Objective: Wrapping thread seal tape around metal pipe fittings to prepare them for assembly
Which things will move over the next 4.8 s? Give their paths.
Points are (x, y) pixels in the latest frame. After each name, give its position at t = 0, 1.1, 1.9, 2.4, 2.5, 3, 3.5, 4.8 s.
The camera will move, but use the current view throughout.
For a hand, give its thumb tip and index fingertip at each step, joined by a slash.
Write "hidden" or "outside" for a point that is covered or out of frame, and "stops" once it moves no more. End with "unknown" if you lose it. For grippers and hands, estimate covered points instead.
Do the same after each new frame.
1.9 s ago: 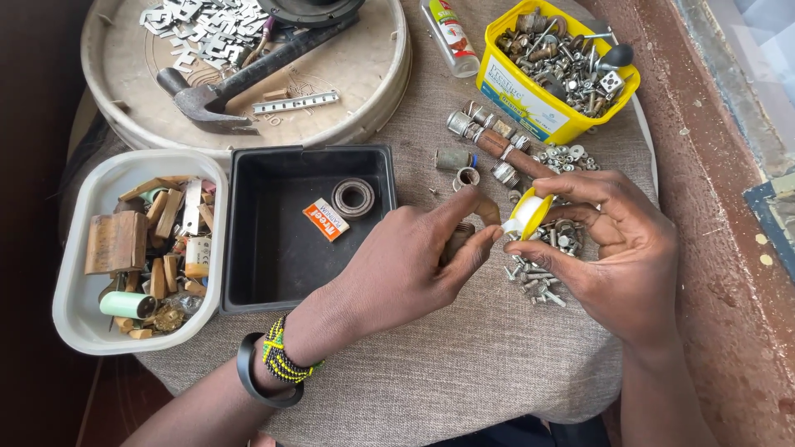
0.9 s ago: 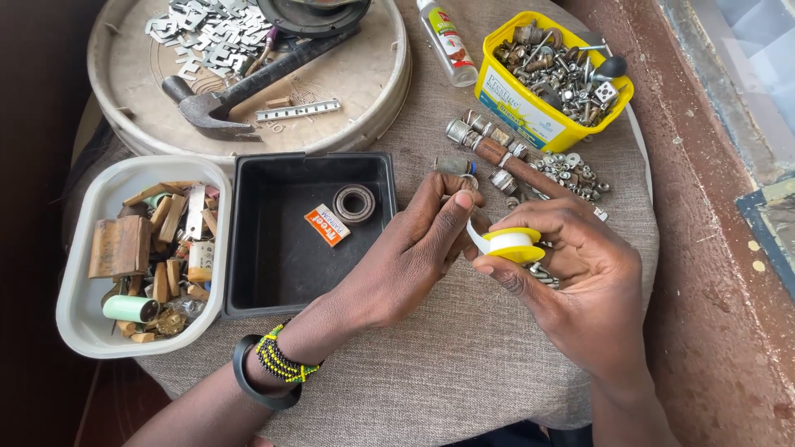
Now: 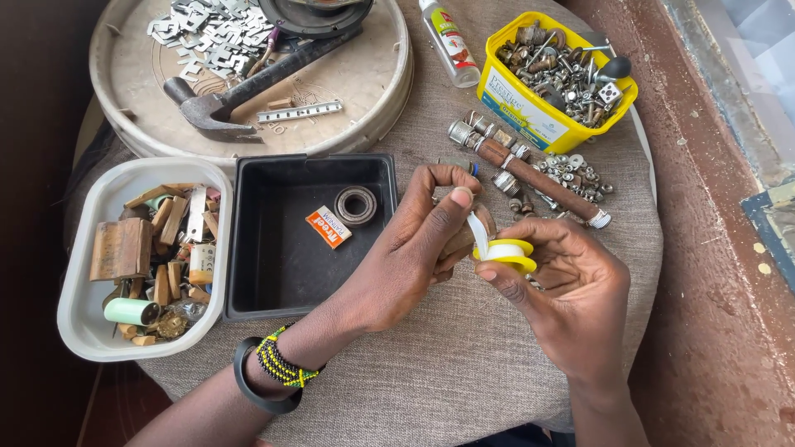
yellow spool of thread seal tape: (504, 255) (531, 251) (552, 252) (566, 256) (568, 264) (570, 249) (552, 237) (547, 230)
rusty metal tee pipe fitting: (472, 227) (486, 226) (486, 239) (508, 263) (514, 269) (527, 269) (509, 276) (498, 274)
left hand: (462, 193)/(475, 198) (495, 225)/(492, 228) (481, 198)/(498, 230) (509, 229)/(512, 245) (514, 239)/(508, 237) (537, 277)/(524, 247) (528, 261)/(523, 228) (521, 245)/(512, 234)
right hand: (483, 273)/(503, 238) (503, 237)/(525, 222) (548, 257)/(556, 237) (554, 255)/(567, 253) (553, 258)/(568, 260) (560, 277)/(583, 247) (567, 233)/(564, 228) (550, 244)/(585, 204)

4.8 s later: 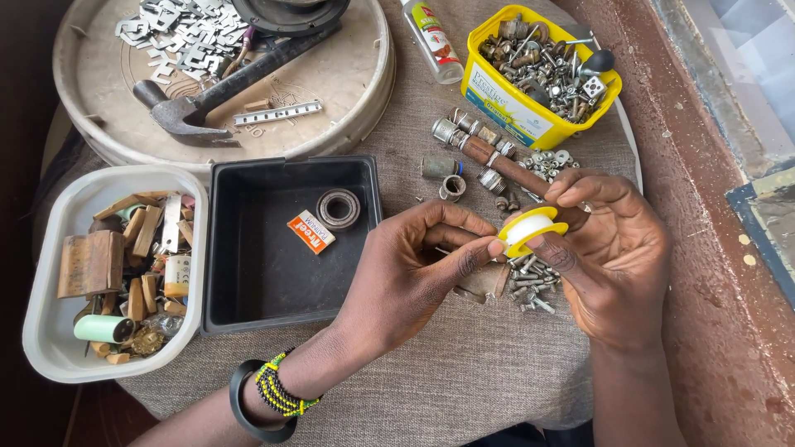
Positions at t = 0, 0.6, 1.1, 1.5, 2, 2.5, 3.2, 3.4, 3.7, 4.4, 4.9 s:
yellow spool of thread seal tape: (530, 231) (505, 295) (517, 281) (543, 271) (564, 263) (548, 248) (545, 235) (523, 218) (511, 218) (525, 228) (514, 250)
rusty metal tee pipe fitting: (481, 278) (468, 261) (482, 253) (514, 273) (510, 254) (484, 237) (481, 240) (466, 229) (454, 226) (460, 237) (445, 192)
left hand: (503, 248)/(495, 236) (485, 224)/(476, 225) (479, 225)/(485, 222) (511, 269)/(517, 246) (510, 247)/(527, 245) (497, 245)/(514, 222) (490, 240)/(498, 207) (471, 220)/(485, 193) (461, 214)/(478, 189) (466, 218)/(487, 201) (462, 197)/(471, 156)
right hand: (534, 245)/(568, 204) (505, 313)/(521, 317) (501, 279)/(503, 292) (526, 268)/(540, 286) (536, 251)/(558, 257) (514, 257)/(520, 228) (505, 236)/(514, 224) (489, 224)/(491, 213) (476, 216)/(477, 212) (492, 227)/(489, 224) (483, 255)/(485, 248)

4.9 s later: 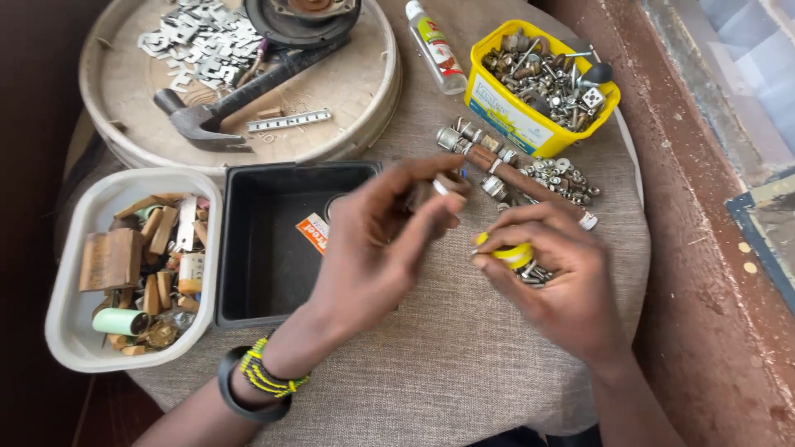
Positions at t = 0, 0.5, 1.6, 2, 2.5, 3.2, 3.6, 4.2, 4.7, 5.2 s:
yellow spool of thread seal tape: (507, 251) (453, 269) (452, 269) (452, 269) (452, 269) (452, 269) (452, 269) (452, 269) (450, 266) (525, 218)
rusty metal tee pipe fitting: (441, 195) (440, 215) (475, 218) (473, 216) (481, 205) (476, 218) (456, 217) (462, 203) (440, 184) (456, 197)
left hand: (457, 199)/(466, 162) (455, 234)/(454, 190) (479, 251)/(450, 224) (469, 234)/(451, 212) (480, 246)/(466, 186) (456, 208)/(450, 262) (440, 195)/(417, 238) (484, 237)/(459, 203) (458, 210)/(445, 186) (454, 220)/(448, 146)
right hand: (479, 256)/(481, 250) (438, 298)/(442, 264) (491, 235)/(495, 229) (495, 235)/(499, 213) (498, 212)/(495, 183) (486, 230)/(475, 198) (475, 248)/(471, 193) (484, 230)/(489, 193) (455, 298)/(434, 248) (519, 252)/(528, 182)

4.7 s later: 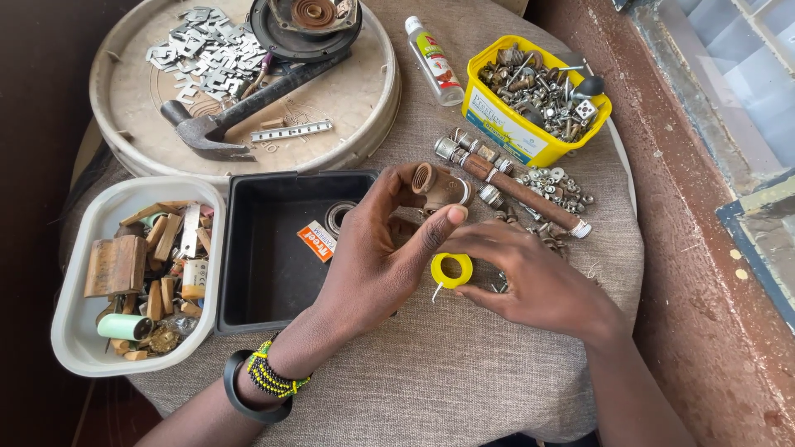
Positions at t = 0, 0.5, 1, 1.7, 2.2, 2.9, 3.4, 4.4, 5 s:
yellow spool of thread seal tape: (451, 268) (523, 220) (529, 221) (516, 233) (520, 244) (545, 235) (531, 247) (482, 267) (496, 272)
rusty metal tee pipe fitting: (441, 187) (457, 200) (479, 223) (474, 231) (472, 235) (511, 275) (509, 288) (463, 225) (462, 223)
left hand: (459, 212)/(446, 189) (454, 222)/(449, 150) (475, 247)/(483, 193) (483, 248)/(489, 202) (472, 240)/(491, 215) (502, 287)/(512, 258) (513, 316)/(482, 258) (477, 241)/(472, 209) (477, 232)/(479, 220)
right hand: (456, 300)/(435, 251) (517, 254)/(527, 186) (506, 236)/(533, 195) (492, 242)/(521, 210) (502, 253)/(518, 222) (559, 255)/(542, 202) (545, 260)/(554, 180) (523, 281)/(491, 264) (480, 262)/(494, 231)

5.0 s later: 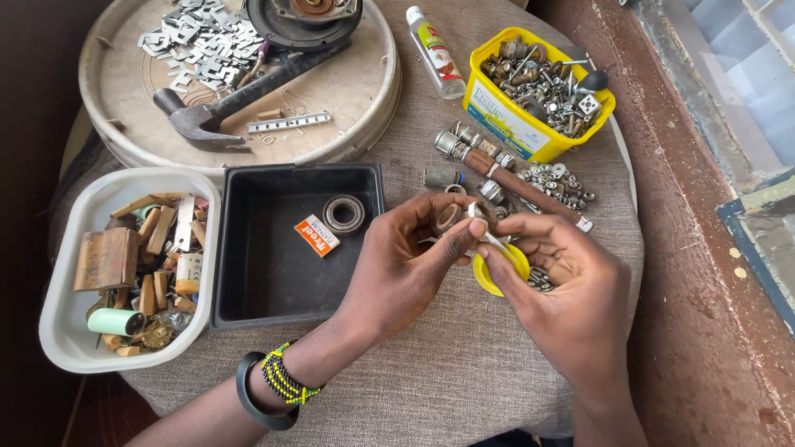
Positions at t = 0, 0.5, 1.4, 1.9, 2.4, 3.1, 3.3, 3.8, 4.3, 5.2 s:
yellow spool of thread seal tape: (501, 268) (498, 273) (546, 243) (452, 255) (457, 261) stops
rusty metal tee pipe fitting: (465, 219) (461, 216) (442, 201) (432, 189) (448, 207) (462, 210) (463, 210) (471, 212) (475, 217) (479, 223)
left hand: (481, 227)/(482, 215) (471, 221)/(477, 210) (455, 216)/(463, 180) (436, 194)/(442, 161) (462, 214)/(461, 196) (472, 232)/(468, 193) (475, 236)/(471, 194) (478, 230)/(460, 202) (480, 235)/(465, 208) (485, 242)/(482, 208)
right hand: (482, 257)/(497, 226) (488, 253)/(486, 236) (523, 213)/(514, 211) (452, 259)/(436, 226) (477, 238)/(479, 223) (487, 229)/(500, 210) (491, 226)/(491, 217) (529, 211)/(524, 200) (494, 222)/(493, 231) (499, 228)/(501, 238)

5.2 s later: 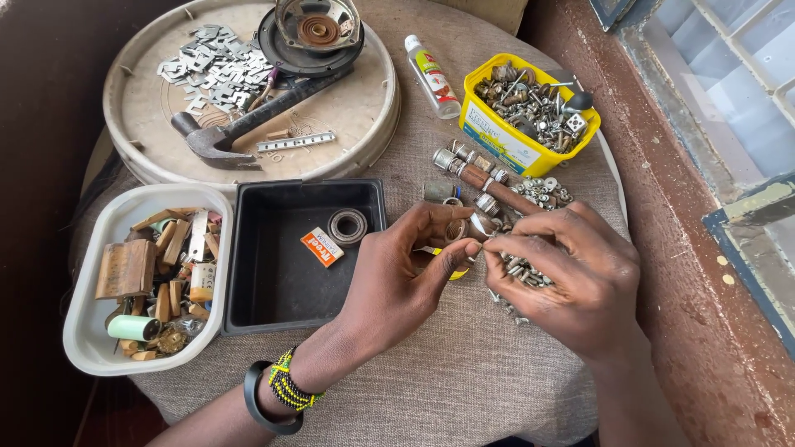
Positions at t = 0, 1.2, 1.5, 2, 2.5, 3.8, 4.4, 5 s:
rusty metal tee pipe fitting: (471, 230) (480, 253) (485, 256) (481, 251) (472, 240) (477, 241) (475, 240) (480, 255)
left hand: (476, 246)/(473, 217) (493, 280)/(488, 216) (501, 282)/(497, 246) (496, 281)/(484, 235) (491, 265)/(471, 231) (475, 242)/(474, 229) (485, 254)/(473, 233) (498, 280)/(489, 243)
right hand: (489, 235)/(491, 242) (507, 251)/(499, 237) (514, 256)/(508, 243) (514, 250)/(503, 239) (499, 255)/(495, 233) (499, 249)/(497, 247) (498, 252)/(506, 245) (497, 261)/(489, 229)

